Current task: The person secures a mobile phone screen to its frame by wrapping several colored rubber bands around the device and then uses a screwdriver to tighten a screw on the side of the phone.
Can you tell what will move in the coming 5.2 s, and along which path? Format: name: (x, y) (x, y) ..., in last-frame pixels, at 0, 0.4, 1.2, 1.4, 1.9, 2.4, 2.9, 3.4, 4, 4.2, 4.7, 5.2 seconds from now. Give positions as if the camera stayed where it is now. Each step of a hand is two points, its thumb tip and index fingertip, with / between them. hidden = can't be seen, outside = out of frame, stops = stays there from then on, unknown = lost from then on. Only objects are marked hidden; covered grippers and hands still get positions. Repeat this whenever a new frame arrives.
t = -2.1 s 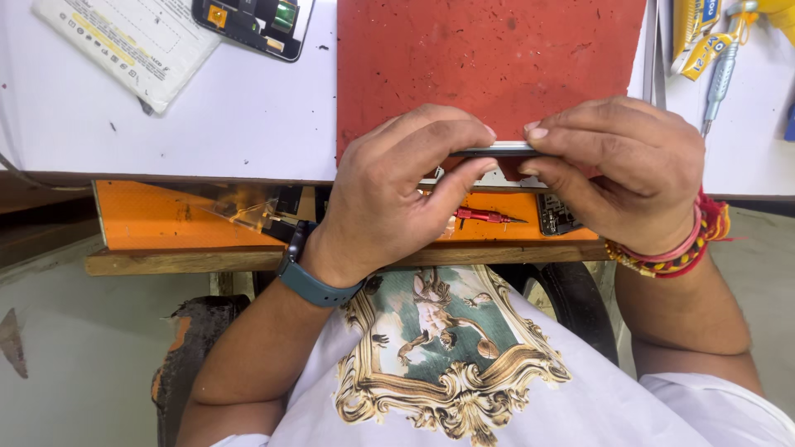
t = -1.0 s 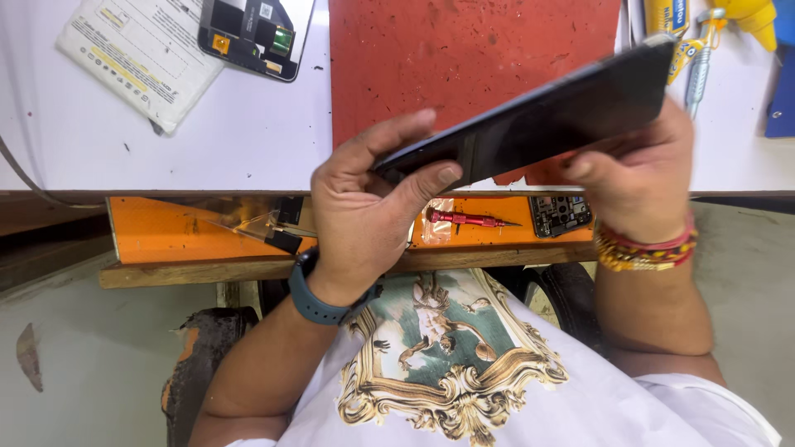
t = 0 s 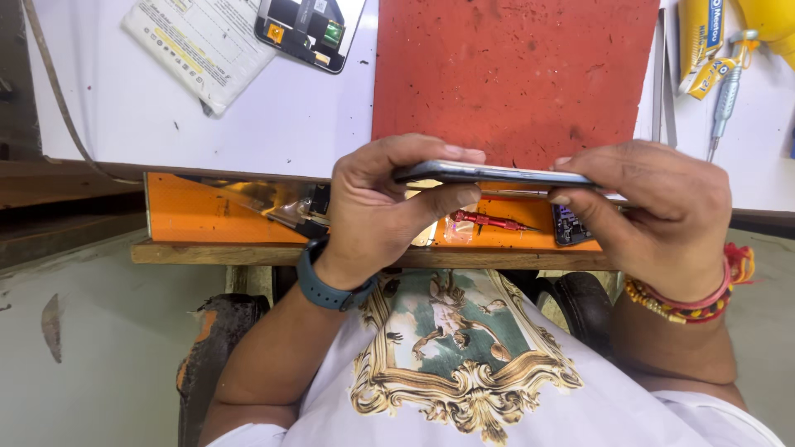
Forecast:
black smartphone with white back: (509, 176) (498, 168) (497, 171) (497, 172) (497, 175) (501, 170) (501, 162) stops
left hand: (466, 198)/(453, 157) (455, 189)/(452, 146) (440, 191)/(458, 165) (451, 193)/(451, 168) (436, 211)/(462, 178) (499, 200)/(447, 180) (365, 164)/(362, 149) (433, 192)/(438, 161) (438, 191)/(452, 169) (458, 184)/(452, 160) (446, 190)/(458, 166) (459, 179)/(468, 152)
right hand: (566, 189)/(572, 161) (544, 176)/(552, 150) (551, 179)/(547, 157) (551, 183)/(543, 157) (550, 191)/(538, 162) (555, 183)/(544, 153) (561, 171)/(556, 145) (555, 173)/(549, 147) (556, 179)/(548, 146) (557, 174)/(546, 145) (555, 175)/(543, 145) (551, 170)/(546, 138)

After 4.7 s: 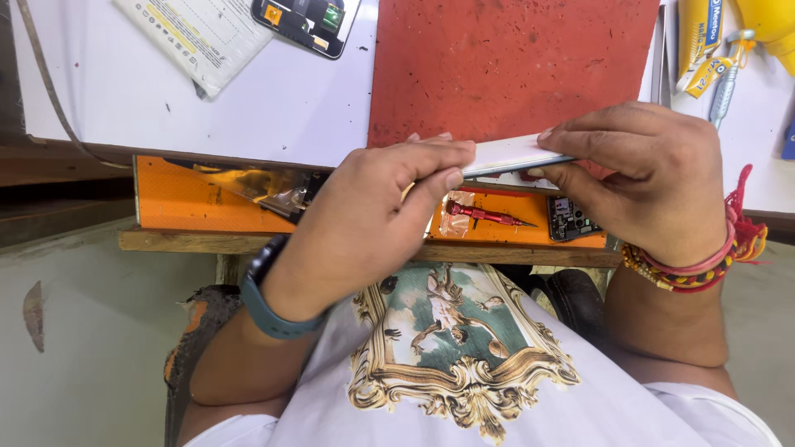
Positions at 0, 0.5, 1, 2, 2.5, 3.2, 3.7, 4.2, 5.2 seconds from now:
black smartphone with white back: (507, 156) (509, 153) (514, 152) (424, 190) (434, 190) (430, 187) (436, 189) (467, 191) (467, 198)
bunch of colored rubber bands: hidden hidden hidden hidden hidden outside (458, 20) stops
pink rubber band: hidden hidden hidden hidden hidden outside (534, 14) (499, 114) (591, 148)
pink rubber band: hidden hidden hidden hidden hidden (510, 73) (495, 100) stops
green rubber band: hidden hidden hidden hidden hidden outside (495, 52) stops
left hand: (457, 176)/(468, 154) (470, 167)/(478, 140) (492, 171)/(496, 142) (437, 199)/(435, 172) (441, 198)/(434, 175) (441, 183)/(441, 159) (446, 194)/(447, 160) (474, 205)/(484, 174) (454, 215)/(485, 176)
right hand: (561, 167)/(552, 136) (557, 162)/(555, 129) (565, 164)/(570, 132) (465, 42)/(461, 61) unknown

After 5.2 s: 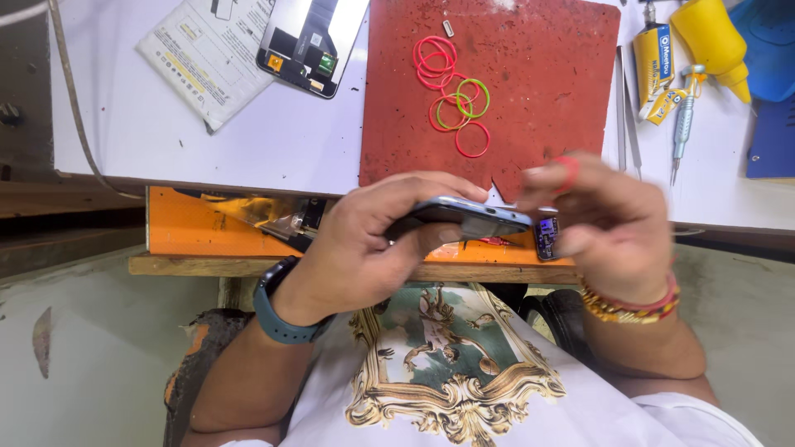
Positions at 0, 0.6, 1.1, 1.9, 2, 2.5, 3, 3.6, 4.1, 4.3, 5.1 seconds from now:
black smartphone with white back: (460, 221) (465, 232) (457, 217) (432, 204) (397, 191) (430, 177) (496, 241) (443, 193) (471, 183) (480, 203) (507, 259)
pink rubber band: (566, 174) (508, 200) (567, 174) (461, 217) (460, 194) (494, 156) (503, 205) (485, 171) (512, 167) (493, 206) (503, 254)
left hand: (449, 236)/(474, 201) (461, 252)/(475, 222) (454, 234)/(455, 204) (420, 207)/(439, 186) (390, 179)/(406, 158) (412, 161)/(429, 143) (508, 253)/(504, 233) (429, 169)/(444, 156) (455, 182)/(463, 160) (479, 224)/(483, 197) (503, 277)/(505, 253)
right hand: (568, 239)/(543, 188) (496, 241)/(514, 231) (552, 202)/(545, 186) (606, 249)/(562, 241) (678, 255)/(637, 259) (770, 232)/(760, 162) (505, 183)/(471, 169) (687, 182)/(651, 221) (671, 151)/(689, 136) (555, 230)/(549, 160) (522, 293)/(537, 243)

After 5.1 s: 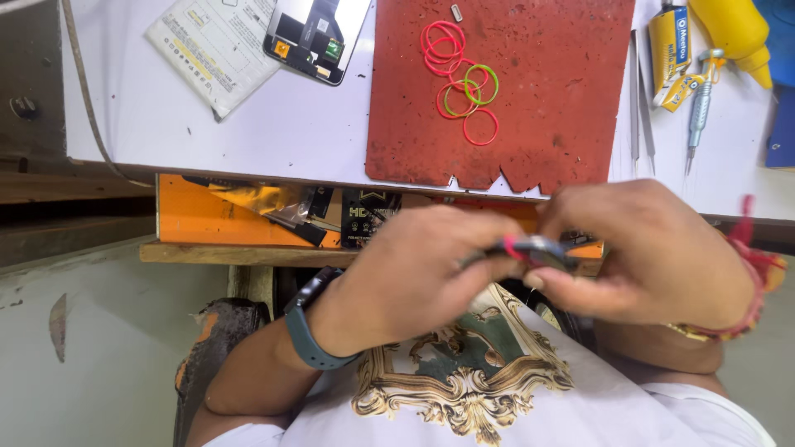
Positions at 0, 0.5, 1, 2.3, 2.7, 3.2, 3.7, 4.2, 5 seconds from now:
black smartphone with white back: (515, 252) (503, 192) (490, 219) (512, 218) (475, 242) (458, 206) (479, 214) (496, 238) (514, 239)
pink rubber band: (512, 247) (425, 181) hidden (423, 226) hidden hidden hidden hidden hidden
pink rubber band: (481, 127) (481, 127) (481, 127) (481, 127) (481, 127) (481, 127) (501, 167) (528, 177) (586, 198)
left hand: (511, 270)/(514, 246) (428, 204)/(409, 168) (470, 242)/(472, 205) outside/(539, 439) (504, 272)/(506, 186) (460, 221)/(458, 193) (472, 235)/(485, 199) (484, 254)/(498, 224) (476, 256)/(499, 232)
right hand: (530, 287)/(547, 237) (575, 218)/(567, 194) (546, 228)/(548, 207) (581, 224)/(572, 207) (518, 250)/(514, 228) (496, 147)/(504, 122) (522, 181)/(518, 182) (576, 217)/(559, 245) (544, 261)/(555, 214)

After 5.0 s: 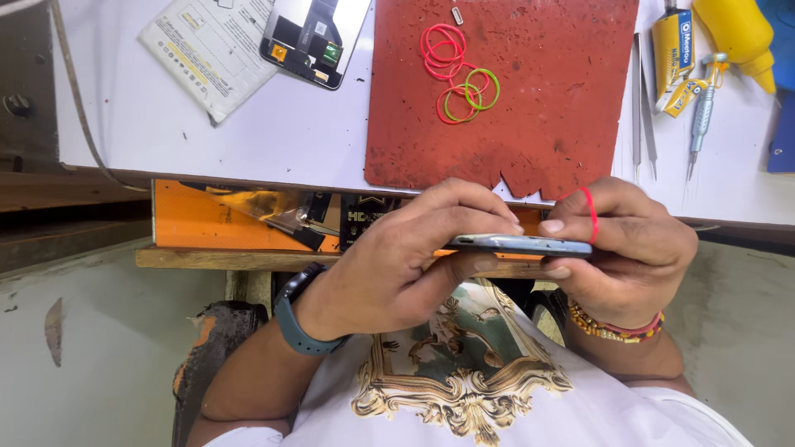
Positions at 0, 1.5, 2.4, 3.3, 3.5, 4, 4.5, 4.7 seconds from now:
black smartphone with white back: (515, 246) (438, 252) (433, 191) (408, 189) (423, 199) (482, 208) (434, 251) (441, 260)
pink rubber band: hidden hidden (425, 244) (389, 240) (413, 253) (383, 251) (360, 250) (403, 238)
pink rubber band: (591, 214) (445, 187) (519, 173) (466, 196) (484, 202) (498, 216) (502, 244) (507, 265)
left hand: (476, 263)/(500, 240) (426, 277)/(449, 252) (437, 173)/(443, 156) (430, 190)/(430, 169) (422, 183)/(427, 166) (488, 229)/(483, 195) (493, 270)/(472, 259) (508, 287)/(480, 268)
right hand: (545, 268)/(557, 220) (499, 188)/(481, 161) (765, 181)/(657, 84) (575, 204)/(537, 208) (771, 203)/(652, 239) (611, 225)/(586, 115) (509, 272)/(492, 228) (520, 288)/(510, 246)

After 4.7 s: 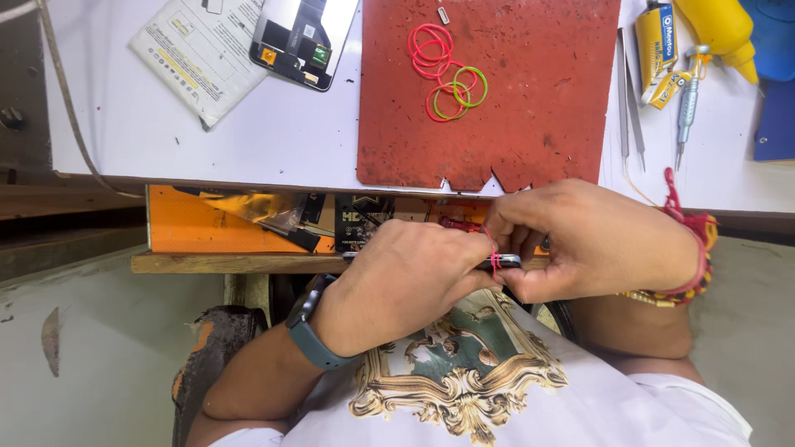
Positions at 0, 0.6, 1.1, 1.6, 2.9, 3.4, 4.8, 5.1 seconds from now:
black smartphone with white back: (432, 258) (466, 181) (487, 215) (455, 192) (430, 156) (484, 175) (535, 276) (476, 159)
pink rubber band: (393, 238) (549, 190) (509, 204) (465, 153) (417, 100) (408, 157) (600, 268) (505, 113)
pink rubber band: (494, 262) (444, 178) (439, 219) (435, 256) (454, 248) (569, 180) hidden (424, 268)
green rubber band: (470, 86) (470, 86) (470, 86) (484, 81) (632, 206) (607, 132) (517, 220) (460, 223)
left hand: (498, 284)/(471, 266) (442, 204)/(426, 164) (475, 245)/(472, 207) (445, 202)/(447, 180) (413, 163)/(422, 117) (429, 196)/(433, 156) (465, 307)/(510, 275) (405, 280)/(472, 233)
right hand: (510, 285)/(500, 243) (500, 212)/(508, 184) (495, 229)/(499, 186) (485, 104)/(492, 93) (589, 237)/(592, 148) (571, 147)/(596, 85) (516, 230)/(481, 179) (581, 222)/(552, 231)

